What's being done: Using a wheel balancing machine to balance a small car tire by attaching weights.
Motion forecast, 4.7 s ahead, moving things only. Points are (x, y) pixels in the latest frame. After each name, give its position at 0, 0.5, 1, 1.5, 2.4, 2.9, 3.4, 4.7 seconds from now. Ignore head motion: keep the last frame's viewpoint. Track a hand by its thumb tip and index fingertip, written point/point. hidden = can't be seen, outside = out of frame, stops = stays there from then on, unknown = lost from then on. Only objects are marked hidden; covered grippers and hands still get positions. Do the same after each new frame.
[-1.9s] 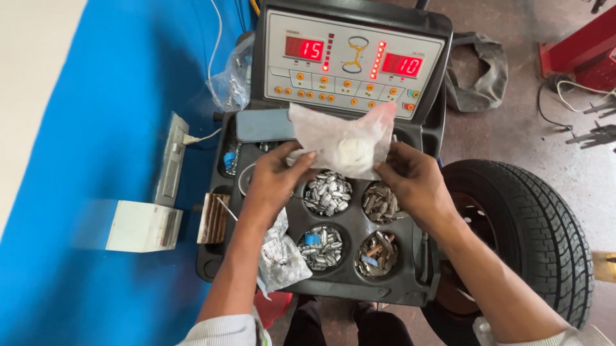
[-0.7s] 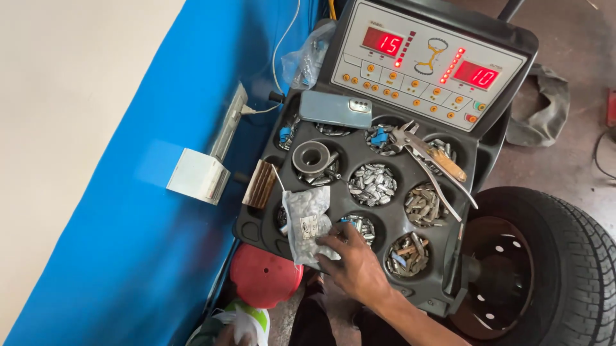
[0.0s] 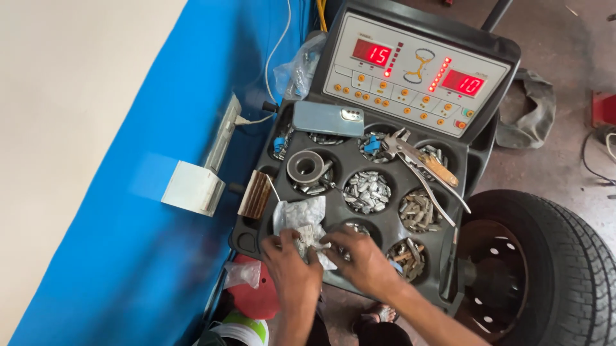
left hand: (313, 251)/(299, 229) (315, 254)/(311, 244) (312, 244)/(311, 239) (310, 246)/(309, 243) (309, 253)/(304, 243) (310, 248)/(302, 239) (317, 257)/(310, 248) (293, 243)/(287, 233)
right hand: (325, 252)/(325, 241) (321, 257)/(320, 237) (323, 247)/(324, 236) (321, 258)/(320, 252) (316, 252)/(319, 241) (320, 247)/(328, 240) (318, 244)/(328, 238) (326, 229)/(333, 230)

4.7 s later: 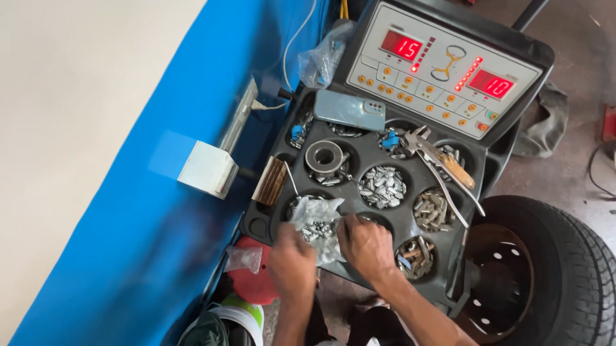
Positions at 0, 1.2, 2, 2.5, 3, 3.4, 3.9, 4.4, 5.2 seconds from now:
labelled plastic bag of wheel weights: (317, 229) (281, 254) (256, 269) (263, 207) (269, 167) (280, 173) (289, 177) (295, 181) (283, 178)
ribbed brown block: (270, 181) (270, 181) (276, 182) (294, 120) (292, 113) stops
left hand: (304, 239)/(299, 228) (263, 254)/(254, 237) (239, 253)/(243, 239) (248, 187)/(248, 181) (276, 162)/(262, 148) (274, 201)/(260, 179) (280, 202)/(262, 174) (288, 208)/(276, 183) (282, 195)/(264, 182)
right hand: (339, 228)/(346, 229) (291, 240)/(291, 240) (285, 158)/(280, 156) (301, 120)/(279, 99) (279, 164)/(255, 144) (304, 151)/(277, 150) (309, 149)/(283, 151) (315, 162)/(298, 158) (305, 157)/(285, 154)

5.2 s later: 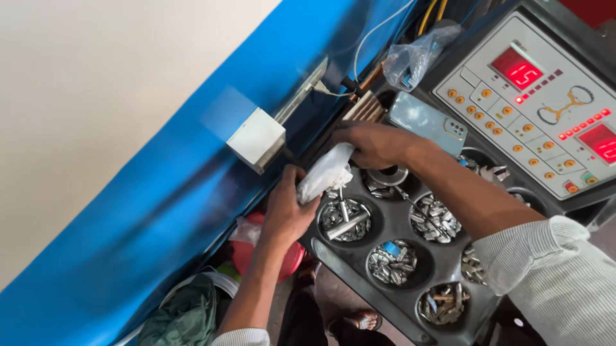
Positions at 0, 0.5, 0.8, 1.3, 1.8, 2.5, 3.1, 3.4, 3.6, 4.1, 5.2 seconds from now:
labelled plastic bag of wheel weights: (325, 174) (325, 168) (318, 170) (327, 162) (333, 162) (322, 169) (303, 182) (292, 185) (288, 183) (291, 194) (281, 180)
left hand: (320, 192)/(305, 172) (314, 190)/(310, 170) (305, 175)/(307, 170) (322, 170)/(316, 154) (326, 167)/(321, 158) (313, 171)/(312, 163) (294, 188)/(298, 179) (283, 192)/(288, 184) (275, 190)/(279, 187) (286, 194)/(290, 190) (270, 189)/(280, 185)
right hand: (354, 160)/(334, 150) (357, 154)/(333, 148) (335, 147)/(328, 140) (343, 155)/(336, 147) (346, 151)/(340, 144) (339, 153)/(330, 145) (316, 164)/(310, 155) (305, 168)/(306, 157) (311, 174)/(302, 152) (318, 188)/(307, 171) (306, 167)/(298, 145)

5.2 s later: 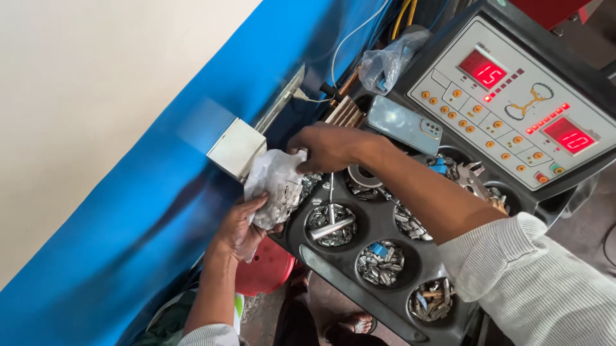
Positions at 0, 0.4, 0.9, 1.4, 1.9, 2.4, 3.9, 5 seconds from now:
labelled plastic bag of wheel weights: (275, 187) (265, 200) (266, 204) (261, 208) (251, 219) (240, 225) (432, 294) outside
left hand: (264, 197)/(274, 193) (259, 213)/(278, 208) (261, 219)/(278, 212) (257, 221)/(275, 214) (248, 233)/(264, 225) (237, 236)/(254, 226) (353, 253)/(397, 249) (429, 250)/(451, 240)
right hand: (300, 173)/(291, 152) (323, 192)/(318, 175) (335, 199)/(321, 178) (327, 187)/(319, 173) (318, 209)/(298, 195) (312, 173)/(306, 173) (448, 284)/(443, 259) outside/(608, 322)

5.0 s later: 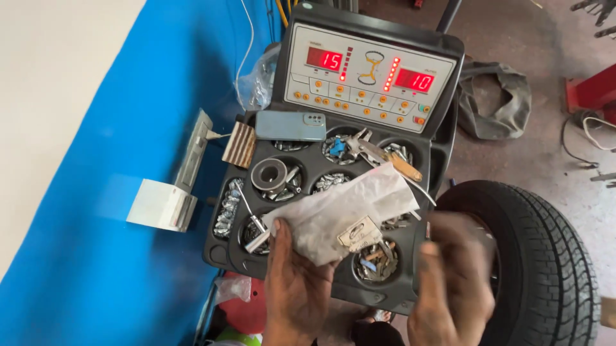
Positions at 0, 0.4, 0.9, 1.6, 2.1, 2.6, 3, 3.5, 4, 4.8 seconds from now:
labelled plastic bag of wheel weights: (345, 213) (329, 200) (361, 172) (355, 162) (232, 252) outside (132, 320) stops
handful of silver wheel weights: hidden hidden (345, 189) (331, 206) (329, 219) (278, 187) (197, 211) (211, 223) (223, 194) (223, 194)
left hand: (278, 222)/(304, 204) (280, 218)/(311, 201) (350, 177)/(340, 162) (308, 150)/(315, 167) (187, 246)/(207, 239) (216, 318)/(208, 314) (161, 217)/(203, 206) (176, 218)/(203, 198) (190, 188)/(211, 181) (230, 196)/(215, 175)
right hand: (425, 237)/(423, 214) (367, 221)/(355, 214) (349, 194)/(334, 180) (353, 194)/(340, 180) (338, 202)/(327, 195) (259, 164)/(255, 178) (171, 229)/(180, 222) (211, 230)/(198, 227) (218, 186)/(213, 193) (229, 174)/(223, 176)

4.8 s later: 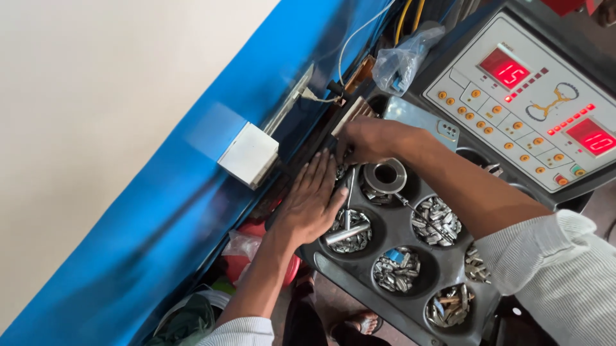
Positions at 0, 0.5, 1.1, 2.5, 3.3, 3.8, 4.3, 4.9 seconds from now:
steel wheel weight pliers: (498, 210) (498, 210) (498, 210) (498, 210) (498, 210) (506, 233) outside outside
small silver clip-on wheel weight: hidden hidden hidden hidden hidden (498, 253) (555, 297) outside
left hand: (343, 187)/(329, 155) (332, 183)/(326, 151) (331, 187)/(318, 159) (306, 168)/(305, 161) (470, 265)/(465, 253) (493, 257)/(491, 248) (557, 297)/(551, 293) outside
right hand: (348, 163)/(338, 160) (373, 148)/(364, 145) (342, 161)/(331, 158) (378, 160)/(374, 151) (513, 289)/(530, 249) (518, 304)/(514, 284) outside outside

